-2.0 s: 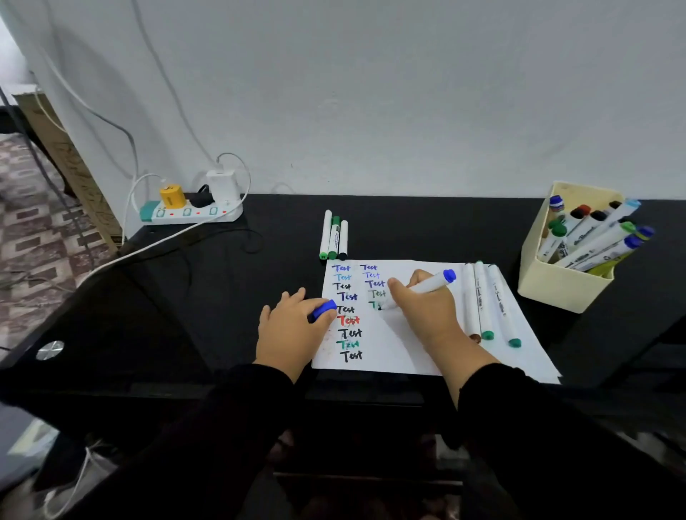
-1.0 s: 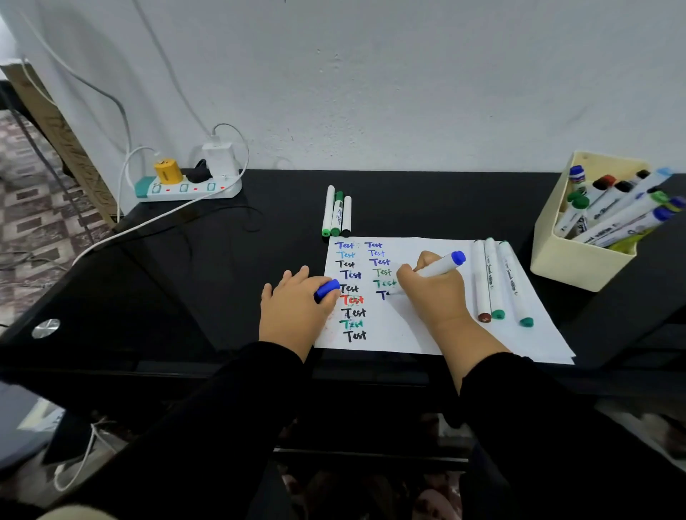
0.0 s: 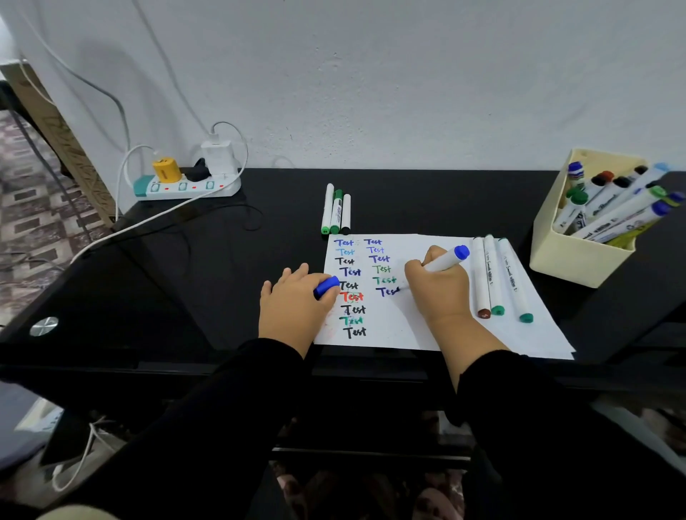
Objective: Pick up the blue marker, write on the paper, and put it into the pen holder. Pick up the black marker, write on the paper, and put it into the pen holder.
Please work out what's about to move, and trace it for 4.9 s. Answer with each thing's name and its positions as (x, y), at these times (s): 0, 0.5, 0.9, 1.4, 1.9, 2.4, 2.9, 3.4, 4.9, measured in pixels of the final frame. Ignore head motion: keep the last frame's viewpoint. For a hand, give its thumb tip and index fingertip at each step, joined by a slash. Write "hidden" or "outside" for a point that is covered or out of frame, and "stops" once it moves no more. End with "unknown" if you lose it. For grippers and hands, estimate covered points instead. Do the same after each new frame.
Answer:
blue marker: (435, 266) (444, 260) (454, 241) (462, 233) (471, 224) (491, 216) (563, 214) (579, 199) (572, 215)
blue marker cap: (327, 285) (327, 286) (344, 270) (397, 261) (416, 246) (439, 230) (542, 213) (590, 184) (583, 198)
left hand: (335, 284)/(328, 269) (335, 283)/(327, 269) (355, 270)/(346, 252) (404, 260)/(408, 250) (415, 240)/(419, 244) (362, 233)/(350, 226) (338, 277)/(313, 257) stops
right hand: (419, 265)/(432, 273) (424, 264)/(439, 267) (420, 238)/(442, 249) (411, 226)/(441, 241) (425, 227)/(460, 234) (455, 195)/(455, 213) (526, 207)/(574, 204) (518, 214)/(533, 213) (388, 219)/(396, 230)

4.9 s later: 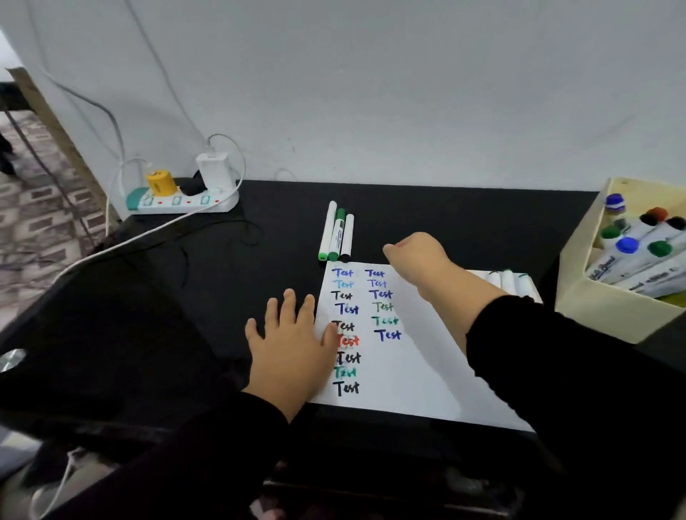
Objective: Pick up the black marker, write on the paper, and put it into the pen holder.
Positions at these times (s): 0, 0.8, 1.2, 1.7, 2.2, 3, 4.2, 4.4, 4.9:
black marker: (347, 236) (362, 231) (391, 277) (424, 291) (448, 290) (404, 284) (446, 329) (435, 335) (450, 333)
black marker cap: (345, 257) (347, 278) (349, 291) (364, 315) (392, 322) (362, 315) (317, 331) stops
left hand: (331, 316)/(305, 285) (330, 317)/(305, 287) (328, 314)/(300, 277) (377, 318)/(376, 298) (402, 325)/(398, 346) (367, 316)/(365, 342) (326, 327)/(323, 307) stops
right hand: (391, 249)/(400, 264) (369, 240)/(380, 253) (436, 260)/(432, 270) (476, 265)/(465, 275) (427, 283)/(434, 302) (391, 278)/(389, 291) (406, 318)/(430, 334) (398, 321)/(425, 338) (414, 324)/(436, 339)

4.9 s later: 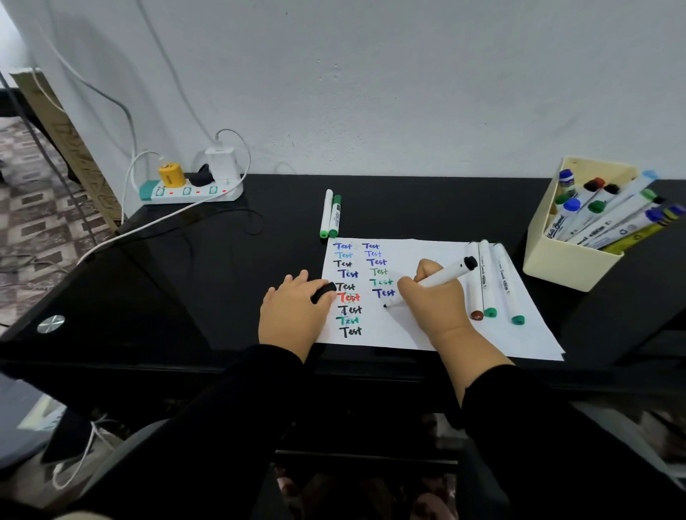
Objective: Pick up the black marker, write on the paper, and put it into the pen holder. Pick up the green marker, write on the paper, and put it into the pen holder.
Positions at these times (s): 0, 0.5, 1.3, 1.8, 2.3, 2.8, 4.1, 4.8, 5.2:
black marker: (436, 280) (441, 281) (446, 282) (460, 273) (472, 251) (483, 220) (384, 253) (471, 250) (477, 264)
black marker cap: (324, 291) (323, 290) (324, 290) (324, 290) (326, 273) (367, 257) (345, 248) (426, 284) (470, 304)
left hand: (331, 288)/(325, 274) (330, 287)/(326, 275) (330, 287)/(325, 275) (330, 287)/(325, 274) (336, 277)/(333, 260) (373, 265)/(374, 255) (345, 250)/(332, 215) (327, 281)/(312, 257) (328, 281)/(313, 257)
right hand: (407, 279)/(425, 286) (413, 280)/(430, 285) (419, 281)/(434, 286) (423, 275)/(441, 279) (417, 236)/(439, 248) (408, 212)/(447, 229) (402, 268)/(403, 269) (469, 276)/(473, 253) (463, 256)/(469, 251)

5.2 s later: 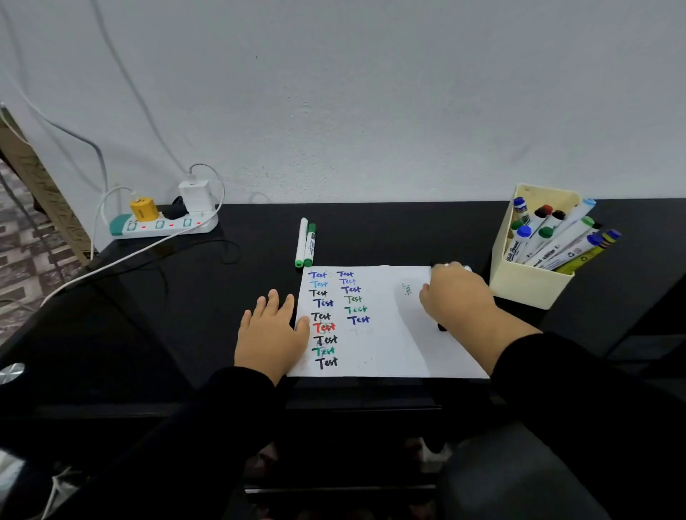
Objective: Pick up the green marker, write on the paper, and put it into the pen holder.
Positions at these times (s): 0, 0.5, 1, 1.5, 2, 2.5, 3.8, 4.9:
green marker: (310, 244) (310, 244) (312, 246) (334, 245) (386, 260) (389, 268) (389, 274) (395, 309)
green marker cap: (308, 262) (308, 262) (313, 264) (330, 242) (352, 280) (351, 289) (302, 306) (299, 324)
left hand: (303, 311)/(288, 287) (303, 308)/(288, 284) (303, 309)/(287, 284) (303, 311)/(287, 287) (330, 296)/(318, 271) (365, 290)/(364, 281) (312, 304)/(306, 297) (306, 319)/(304, 306)
right hand: (431, 281)/(438, 275) (348, 246)/(346, 239) (323, 256)/(301, 249) (332, 245)/(329, 233) (400, 244)/(400, 247) (371, 247)/(389, 272) (371, 261)/(376, 279) (375, 303)/(390, 315)

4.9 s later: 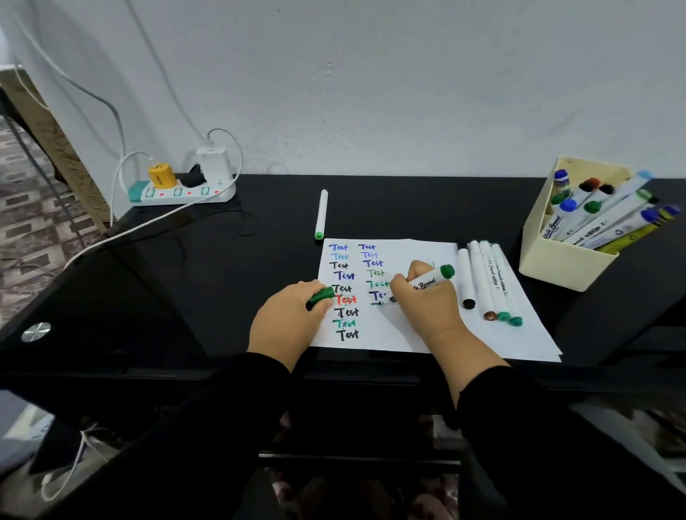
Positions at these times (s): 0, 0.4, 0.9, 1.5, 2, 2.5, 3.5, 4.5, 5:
green marker: (421, 283) (425, 282) (427, 282) (434, 280) (442, 280) (430, 245) (433, 246) (548, 173) (563, 166)
green marker cap: (320, 296) (320, 297) (320, 296) (320, 297) (320, 298) (333, 277) (386, 255) (535, 165) (555, 160)
left hand: (328, 291)/(325, 278) (327, 292)/(321, 276) (327, 291)/(322, 278) (326, 292)/(321, 276) (328, 292)/(322, 279) (346, 279)/(339, 263) (396, 261)/(399, 256) (334, 275)/(321, 254) (334, 275)/(320, 254)
right hand: (400, 277)/(416, 289) (404, 280)/(420, 290) (410, 280)/(423, 289) (416, 278)/(427, 287) (421, 280)/(435, 283) (402, 241)/(415, 249) (401, 243)/(422, 249) (517, 157)/(563, 180) unknown

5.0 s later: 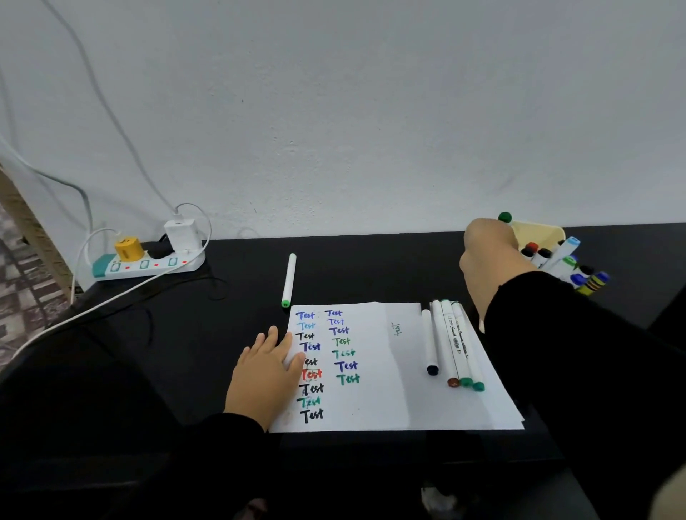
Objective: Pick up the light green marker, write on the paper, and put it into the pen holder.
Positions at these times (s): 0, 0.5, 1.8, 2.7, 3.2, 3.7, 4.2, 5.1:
green marker: (500, 237) (511, 231) hidden hidden hidden (505, 255) stops
green marker cap: (492, 232) (510, 228) hidden hidden hidden (510, 244) stops
light green marker: (288, 280) (288, 280) (288, 280) (288, 280) (301, 277) (328, 278) (357, 297) (373, 302)
left hand: (299, 347)/(287, 324) (299, 347)/(286, 323) (299, 347)/(286, 323) (296, 344)/(273, 317) (296, 346)/(273, 320) (301, 341)/(257, 303) (334, 324)/(337, 317) (332, 339)/(337, 349)

